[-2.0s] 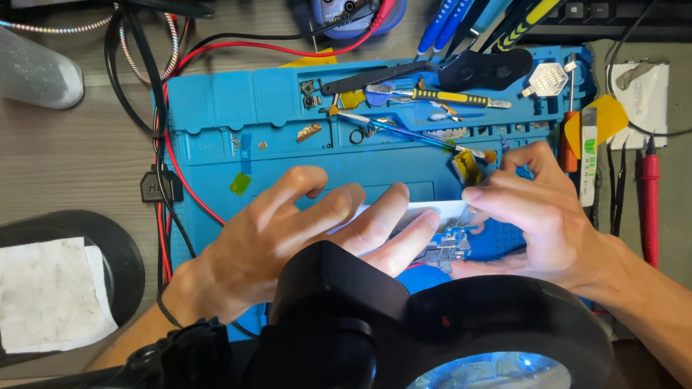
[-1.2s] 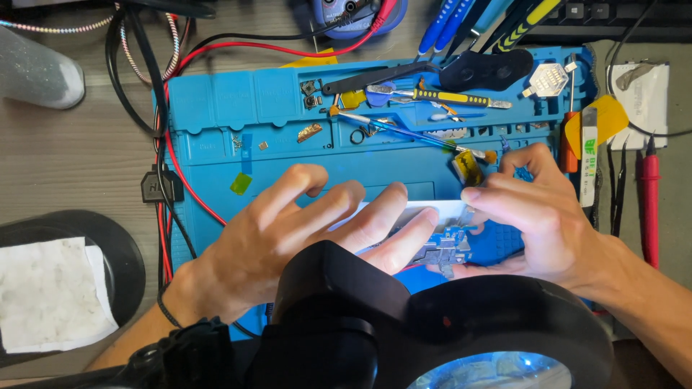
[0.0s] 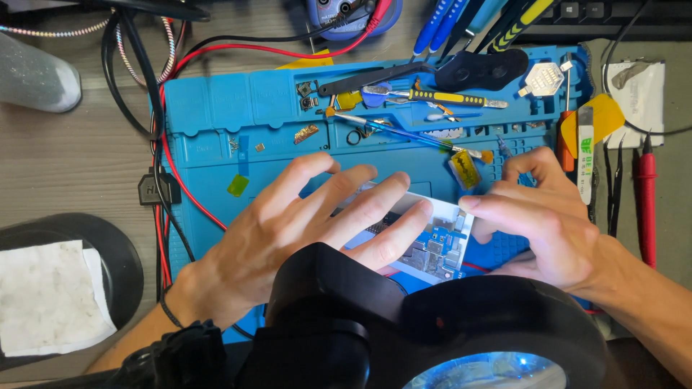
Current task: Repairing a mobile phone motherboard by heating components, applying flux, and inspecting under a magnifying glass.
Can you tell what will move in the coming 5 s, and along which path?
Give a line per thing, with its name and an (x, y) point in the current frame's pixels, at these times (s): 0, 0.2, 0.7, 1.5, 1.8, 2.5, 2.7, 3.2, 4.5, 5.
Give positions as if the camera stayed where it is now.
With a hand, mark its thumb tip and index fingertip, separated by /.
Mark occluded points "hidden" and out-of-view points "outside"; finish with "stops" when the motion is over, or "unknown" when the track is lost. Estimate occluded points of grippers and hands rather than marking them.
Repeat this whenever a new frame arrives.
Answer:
metal board holder with blue phone motherboard: (413, 236) (413, 236) (414, 240) (414, 240) (414, 242) (414, 243) (415, 243) (426, 255) stops
left hand: (406, 226)/(421, 206) (405, 226)/(420, 206) (397, 229)/(425, 203) (395, 221)/(417, 199) (387, 234)/(417, 208) (395, 233)/(418, 213) (396, 224)/(420, 213) (408, 257)/(423, 240) (396, 261)/(421, 242) (402, 242)/(417, 231)
right hand: (477, 280)/(474, 202) (476, 282)/(475, 202) (453, 283)/(475, 189) (460, 298)/(461, 191) (460, 307)/(459, 195) (459, 316)/(456, 199) (458, 289)/(462, 195) (482, 282)/(475, 204) (484, 284)/(474, 206) (475, 276)/(468, 202)

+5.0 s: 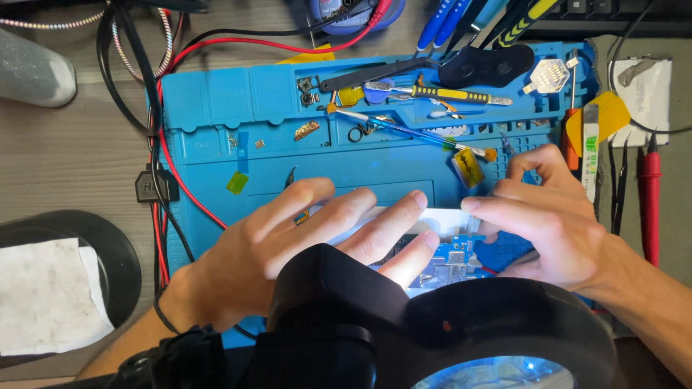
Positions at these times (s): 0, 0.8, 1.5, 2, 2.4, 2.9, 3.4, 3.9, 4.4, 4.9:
metal board holder with blue phone motherboard: (424, 255) (403, 223) (419, 214) (432, 211) (427, 202) (412, 207) (416, 202) (410, 199) (412, 206) (410, 216)
left hand: (404, 243)/(420, 232) (399, 253)/(410, 188) (392, 232)/(412, 183) (408, 230)/(422, 190) (378, 278)/(414, 193) (396, 261)/(412, 206) (393, 263)/(408, 210) (392, 278)/(396, 211) (399, 250)/(408, 206) (400, 244)/(411, 194)
right hand: (477, 277)/(471, 202) (428, 286)/(446, 171) (448, 277)/(452, 183) (448, 263)/(445, 188) (447, 245)/(441, 186) (440, 257)/(423, 180) (443, 244)/(425, 179) (438, 239)/(418, 183) (438, 257)/(426, 179) (434, 272)/(430, 172)

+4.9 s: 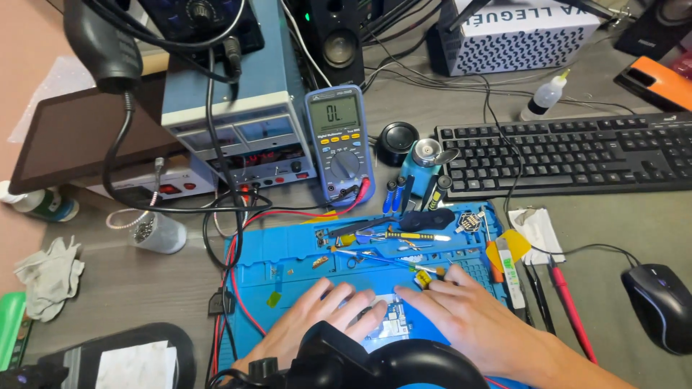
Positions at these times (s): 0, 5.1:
metal board holder with blue phone motherboard: (384, 322) (385, 304)
left hand: (376, 342)/(382, 306) (386, 325)/(388, 301)
right hand: (405, 367)/(396, 291) outside/(689, 368)

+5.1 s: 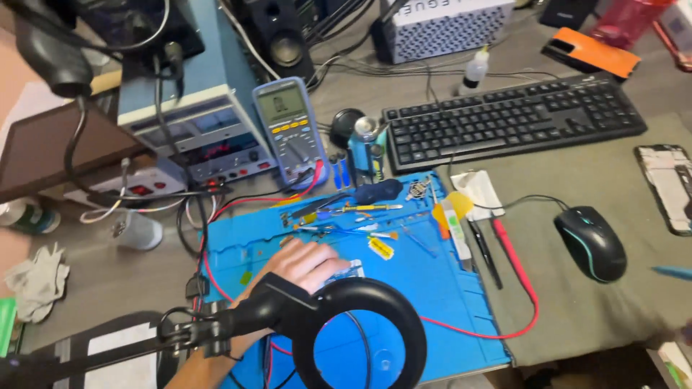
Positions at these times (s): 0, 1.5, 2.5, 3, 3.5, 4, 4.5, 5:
metal board holder with blue phone motherboard: (346, 271) (329, 281) (328, 281) (328, 285) (327, 277) (342, 273) (342, 277) (361, 271)
blue-handled flush cutters: (675, 272) (400, 263) (385, 282) (394, 279) (413, 263) (405, 268) (412, 263) (426, 239)
left hand: (347, 288)/(349, 269) (328, 295)/(325, 274) (319, 302)/(324, 283) (322, 303)/(322, 290) (330, 308)/(317, 273) (344, 304)/(326, 264) (338, 296)/(328, 257) (326, 278)/(330, 269)
right hand: (649, 316)/(638, 311) (385, 266)/(382, 241) (378, 283)/(373, 256) (368, 283)/(385, 256) (385, 272)/(395, 258) (384, 285)/(379, 276) (392, 277)/(384, 265) (401, 245)/(406, 236)

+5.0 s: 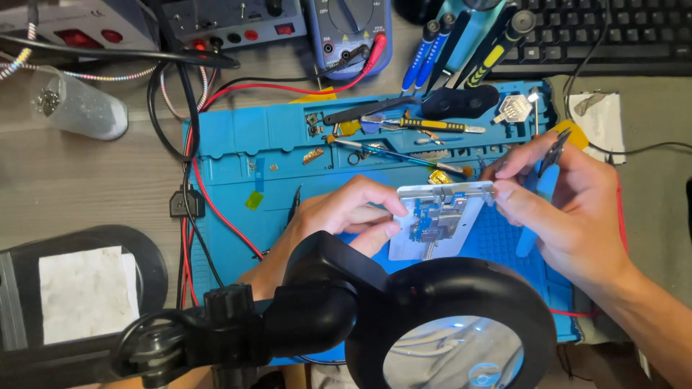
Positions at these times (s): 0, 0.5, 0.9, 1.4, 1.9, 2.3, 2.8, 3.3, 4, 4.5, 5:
metal board holder with blue phone motherboard: (438, 219) (438, 195) (440, 182) (432, 178) (432, 180) (434, 185) (434, 185) (434, 185) (435, 185) (430, 185) (426, 182)
blue-handled flush cutters: (544, 186) (587, 174) (566, 205) (527, 186) (583, 155) (583, 161) (578, 192) (606, 154) (612, 163) (576, 169) (549, 175)
left hand: (393, 228)/(399, 215) (401, 205)/(378, 172) (408, 194)/(415, 154) (402, 190)/(411, 149) (403, 190)/(407, 151) (404, 196)/(409, 156) (405, 198)/(407, 156) (405, 198)/(408, 156) (408, 197)/(410, 157) (401, 194)/(406, 153) (397, 184)/(400, 146)
right hand: (498, 188)/(506, 176) (498, 188)/(524, 169) (534, 207)/(499, 216) (499, 204)/(474, 213) (528, 177)/(518, 178) (527, 184)/(509, 168) (489, 209)/(518, 161) (570, 172)/(542, 157) (604, 165)/(546, 166) (554, 134)/(525, 167) (528, 140)/(524, 142)

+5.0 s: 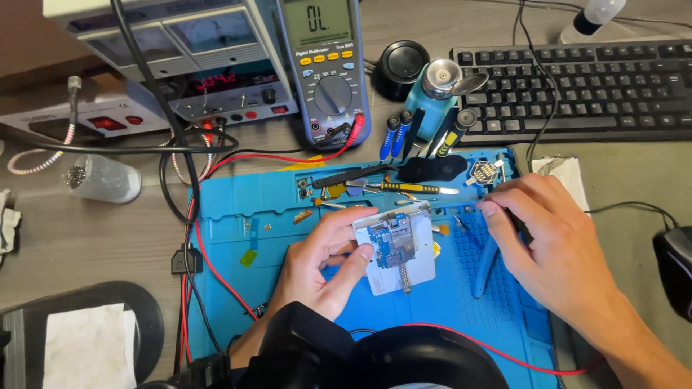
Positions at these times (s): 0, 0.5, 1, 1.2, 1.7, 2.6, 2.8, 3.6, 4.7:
metal board holder with blue phone motherboard: (397, 246) (403, 255) (412, 276) (412, 278) (411, 282) (413, 283) (414, 282) (416, 274) (418, 276)
blue-handled flush cutters: (497, 246) (492, 225) stops
left hand: (370, 249)/(374, 212) (369, 252)/(375, 214) (374, 261)/(376, 233) (374, 259)/(382, 231) (374, 261)/(386, 230) (372, 263)/(385, 231) (374, 261)/(386, 231) (380, 282)/(385, 232) (373, 283)/(388, 242)
right hand: (488, 207)/(487, 207) (453, 265)/(439, 257) (449, 306)/(454, 297) (445, 313)/(454, 303) (440, 321)/(451, 306) (443, 320)/(452, 306) (446, 317)/(453, 304) (453, 282)/(452, 284) (456, 282)/(454, 274)

